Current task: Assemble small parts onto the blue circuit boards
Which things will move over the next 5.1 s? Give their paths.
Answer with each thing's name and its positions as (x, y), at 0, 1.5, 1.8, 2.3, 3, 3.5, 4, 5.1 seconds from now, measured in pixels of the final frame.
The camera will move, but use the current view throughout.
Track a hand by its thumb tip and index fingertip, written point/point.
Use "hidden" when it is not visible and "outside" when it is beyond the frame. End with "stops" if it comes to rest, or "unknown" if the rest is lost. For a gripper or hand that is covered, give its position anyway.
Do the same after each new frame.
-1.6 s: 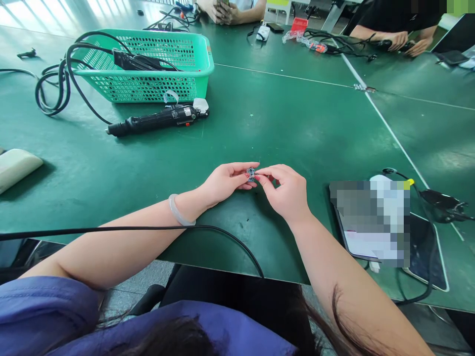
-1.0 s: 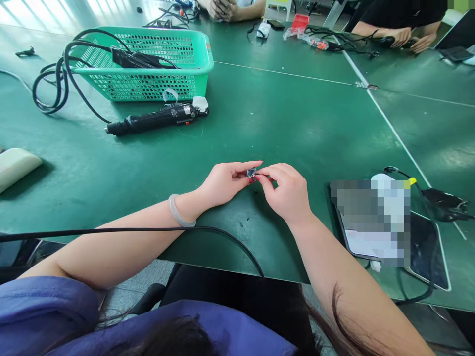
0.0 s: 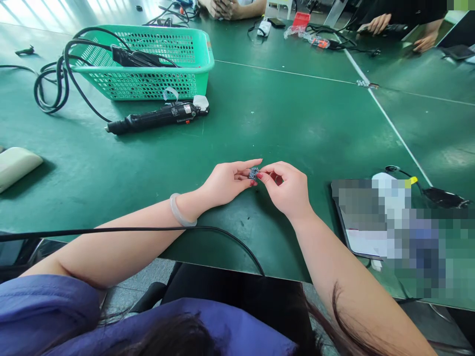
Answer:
small blue circuit board: (254, 173) (242, 164) (242, 165) (249, 171) (251, 173) (248, 168) (253, 176) (251, 171)
left hand: (255, 182)/(261, 161) (240, 165)/(249, 157) (242, 169)/(248, 156) (248, 172)/(254, 165) (252, 172)/(253, 168) (248, 168)/(249, 162) (254, 177)/(254, 170) (251, 171)/(249, 165)
right hand: (261, 173)/(258, 178) (249, 182)/(246, 181) (250, 180)/(248, 180) (257, 172)/(249, 171) (261, 171)/(248, 171) (269, 183)/(266, 179) (273, 180)/(269, 185) (263, 177)/(259, 173)

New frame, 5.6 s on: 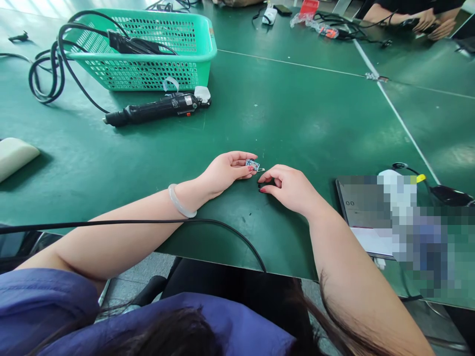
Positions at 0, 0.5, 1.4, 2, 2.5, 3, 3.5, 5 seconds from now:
tiny black part: (260, 185) (260, 179) (259, 166) hidden hidden hidden hidden hidden
left hand: (254, 169)/(257, 158) (253, 169)/(251, 160) (260, 173)/(249, 164) (259, 178)/(251, 167) (256, 172)/(252, 162) (256, 173)/(252, 162) (256, 173)/(252, 163) (257, 181)/(255, 168)
right hand: (262, 188)/(259, 185) (255, 186)/(251, 180) (264, 166)/(261, 169) (262, 167)/(258, 174) (268, 171)/(264, 167) (270, 167)/(265, 171) (266, 170)/(258, 171) (261, 169)/(258, 173)

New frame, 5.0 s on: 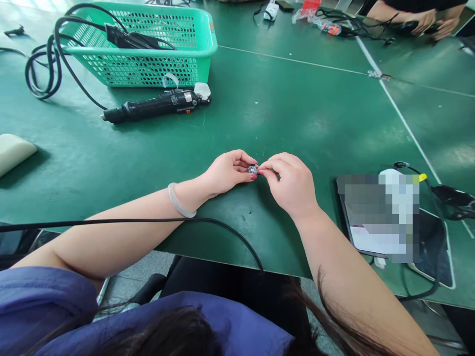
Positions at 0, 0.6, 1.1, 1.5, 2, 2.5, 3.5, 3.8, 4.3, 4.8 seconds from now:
small blue circuit board: (253, 169) (255, 168) (246, 154) (235, 143) (214, 140) (173, 138) (146, 155) (146, 152) hidden hidden
left hand: (257, 179)/(255, 166) (256, 176)/(256, 163) (248, 160)/(248, 149) (238, 147)/(239, 136) (211, 141)/(214, 130) (167, 137)/(170, 125) (147, 155)/(145, 144) (149, 153)/(146, 146) (153, 156)/(147, 150) unknown
right hand: (261, 167)/(258, 171) (265, 168)/(259, 166) (264, 169)/(256, 169) (267, 166)/(260, 166) (272, 166)/(264, 166) (272, 166)/(264, 166) (269, 167)/(262, 167) stops

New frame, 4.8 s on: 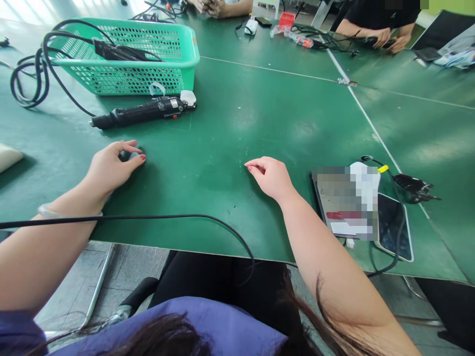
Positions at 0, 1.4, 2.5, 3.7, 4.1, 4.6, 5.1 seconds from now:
right hand: (250, 167)/(244, 167) (244, 177)/(243, 175) (243, 167)/(243, 167) (245, 166)/(246, 168) (252, 178)/(250, 175) (240, 170)/(239, 172) (247, 161)/(244, 166)

